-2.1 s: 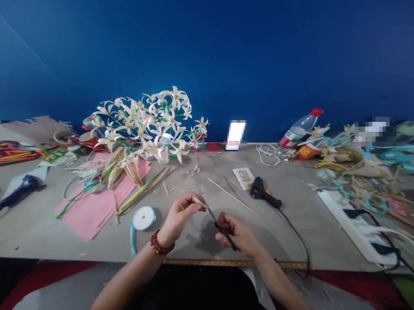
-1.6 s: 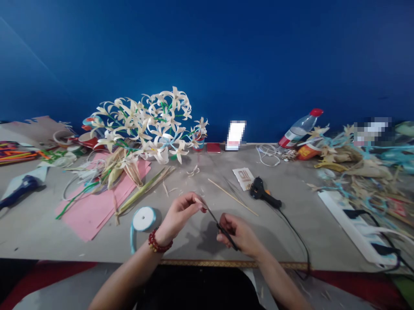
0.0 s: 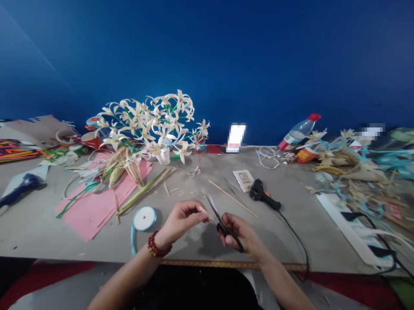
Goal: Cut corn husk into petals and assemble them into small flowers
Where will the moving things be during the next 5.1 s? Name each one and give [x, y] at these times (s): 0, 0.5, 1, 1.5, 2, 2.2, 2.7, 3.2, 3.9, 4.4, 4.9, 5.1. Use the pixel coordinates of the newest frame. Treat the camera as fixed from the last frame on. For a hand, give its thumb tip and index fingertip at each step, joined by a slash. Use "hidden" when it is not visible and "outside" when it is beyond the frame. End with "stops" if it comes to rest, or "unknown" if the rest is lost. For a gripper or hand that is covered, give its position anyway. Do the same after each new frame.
black-handled scissors: [223, 226] [227, 228] [227, 226] [226, 226] [222, 212] [222, 212] [223, 218] stops
small pale corn husk petal: [207, 216] [206, 216] [206, 216] [205, 214] [208, 214] [205, 211] [209, 211] [210, 211] [211, 209] [210, 214] [211, 211] [213, 210]
left hand: [208, 214]/[207, 220] [211, 218]/[213, 221] [210, 217]/[213, 220] [209, 217]/[210, 220] [208, 212]/[207, 219] [207, 210]/[208, 217] [209, 212]/[211, 219] [204, 212]/[208, 213] [207, 209]/[206, 214] [206, 210]/[206, 217] [205, 209]/[203, 212] [207, 208]/[205, 212]
right hand: [224, 242]/[226, 232] [223, 246]/[234, 232] [224, 239]/[236, 231] [225, 235]/[238, 230] [227, 218]/[231, 215] [227, 219]/[231, 214] [213, 214]/[216, 217] [215, 208]/[216, 215] [217, 205]/[215, 207] [217, 213]/[216, 215] [237, 200]/[236, 200] [235, 198]/[235, 200]

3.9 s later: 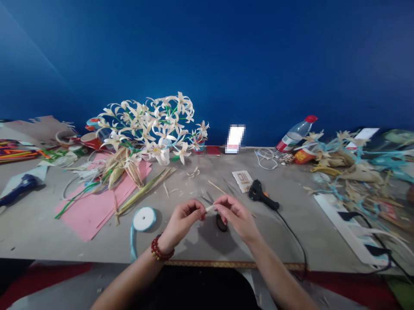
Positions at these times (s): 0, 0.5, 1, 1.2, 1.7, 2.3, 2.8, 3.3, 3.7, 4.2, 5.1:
small pale corn husk petal: [210, 208] [209, 214] [210, 211] [212, 210] [209, 200] [213, 205] [210, 218] [208, 211] [209, 219] [210, 209] [211, 199]
wooden skewer: [228, 195] [228, 195] [232, 197] [231, 197] [215, 197] [209, 205] [211, 219] [207, 209] [209, 218] [207, 209] [226, 206]
left hand: [206, 209]/[205, 214] [205, 210]/[205, 217] [204, 209]/[202, 212] [206, 207]/[204, 211] [206, 199]/[205, 203] [208, 209]/[208, 212] [208, 219]/[208, 220] [204, 212]/[203, 215] [204, 216]/[205, 218] [204, 210]/[204, 213] [206, 201]/[204, 204]
right hand: [216, 205]/[214, 207] [216, 213]/[215, 214] [235, 200]/[235, 200] [234, 198]/[234, 200] [222, 201]/[222, 205] [211, 206]/[213, 220] [214, 220]/[214, 237] [208, 213]/[209, 223] [212, 219]/[215, 240] [208, 210]/[212, 224] [221, 199]/[217, 190]

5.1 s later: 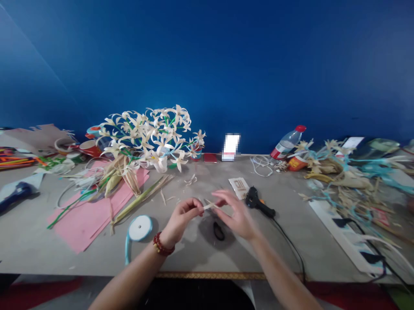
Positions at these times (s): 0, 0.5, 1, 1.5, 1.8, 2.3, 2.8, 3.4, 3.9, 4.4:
wooden skewer: [223, 214] [239, 223] stops
left hand: [203, 208]/[201, 211] [200, 207]/[202, 200] [199, 209]/[201, 210] [198, 205]/[201, 204] [200, 206]/[200, 209] [201, 207]/[202, 210] [197, 206]/[199, 207] [195, 205]/[198, 205] [190, 201]/[192, 202] [198, 205]/[198, 208]
right hand: [218, 207]/[214, 198] [208, 203]/[207, 205] [205, 207]/[205, 211] [207, 206]/[208, 209] [206, 207]/[207, 210] [206, 206]/[206, 209] [207, 205]/[208, 209] [207, 206]/[207, 210] [210, 205]/[210, 209] [206, 207]/[207, 210]

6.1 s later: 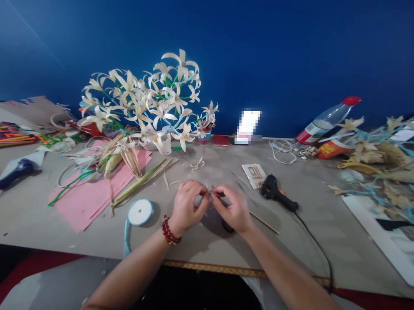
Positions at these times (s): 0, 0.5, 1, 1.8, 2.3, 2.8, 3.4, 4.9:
right hand: [214, 195]/[212, 196] [224, 189]/[222, 191] [217, 193]/[216, 197] [222, 190]/[220, 191] [222, 191]/[221, 193] [215, 194]/[215, 197] [216, 193]/[217, 198] [222, 192]/[219, 191]

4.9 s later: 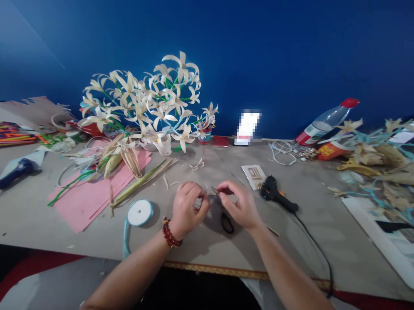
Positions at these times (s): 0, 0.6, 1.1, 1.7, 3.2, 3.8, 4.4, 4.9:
small pale corn husk petal: [212, 194] [211, 193] [206, 195] [210, 200] [214, 195] [213, 195] [215, 167] [202, 158]
left hand: [204, 197]/[204, 202] [203, 195]/[202, 201] [201, 195]/[202, 201] [209, 202]/[209, 206] [212, 200]/[211, 202] [212, 200]/[210, 202] [207, 193]/[206, 199] [205, 195]/[205, 201]
right hand: [222, 192]/[218, 192] [220, 193]/[217, 194] [223, 189]/[223, 192] [214, 204]/[212, 202] [215, 195]/[217, 198] [214, 196]/[215, 199] [214, 168]/[214, 173] [206, 156]/[205, 160]

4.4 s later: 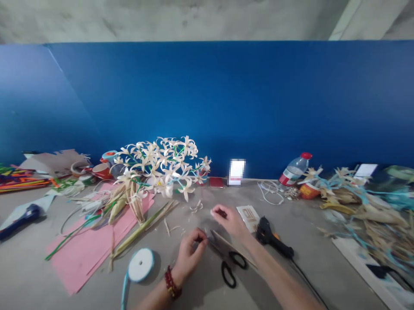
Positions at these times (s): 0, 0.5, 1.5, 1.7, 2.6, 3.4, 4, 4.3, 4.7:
small pale corn husk petal: [213, 211] [201, 201] hidden hidden hidden hidden hidden hidden hidden
light blue ribbon spool: [141, 264] [141, 264] [143, 266] [161, 251] [164, 243] stops
long green corn husk: [144, 227] [144, 227] [144, 227] [144, 227] [182, 262] [201, 269] [202, 268] [204, 268] [193, 272]
left hand: [207, 239]/[206, 246] [206, 241]/[206, 248] [145, 275]/[156, 247] [162, 262]/[171, 238] [189, 254]/[186, 252] [204, 265]/[203, 271] [204, 270]/[201, 272] [206, 266]/[203, 273] [192, 281]/[185, 286]
right hand: [212, 213]/[212, 217] [205, 200]/[203, 203] [230, 262]/[228, 262] [228, 261]/[226, 260] [209, 279]/[209, 271] [207, 270]/[209, 284] [212, 271]/[212, 279] [212, 271]/[213, 279] [250, 240]/[250, 244]

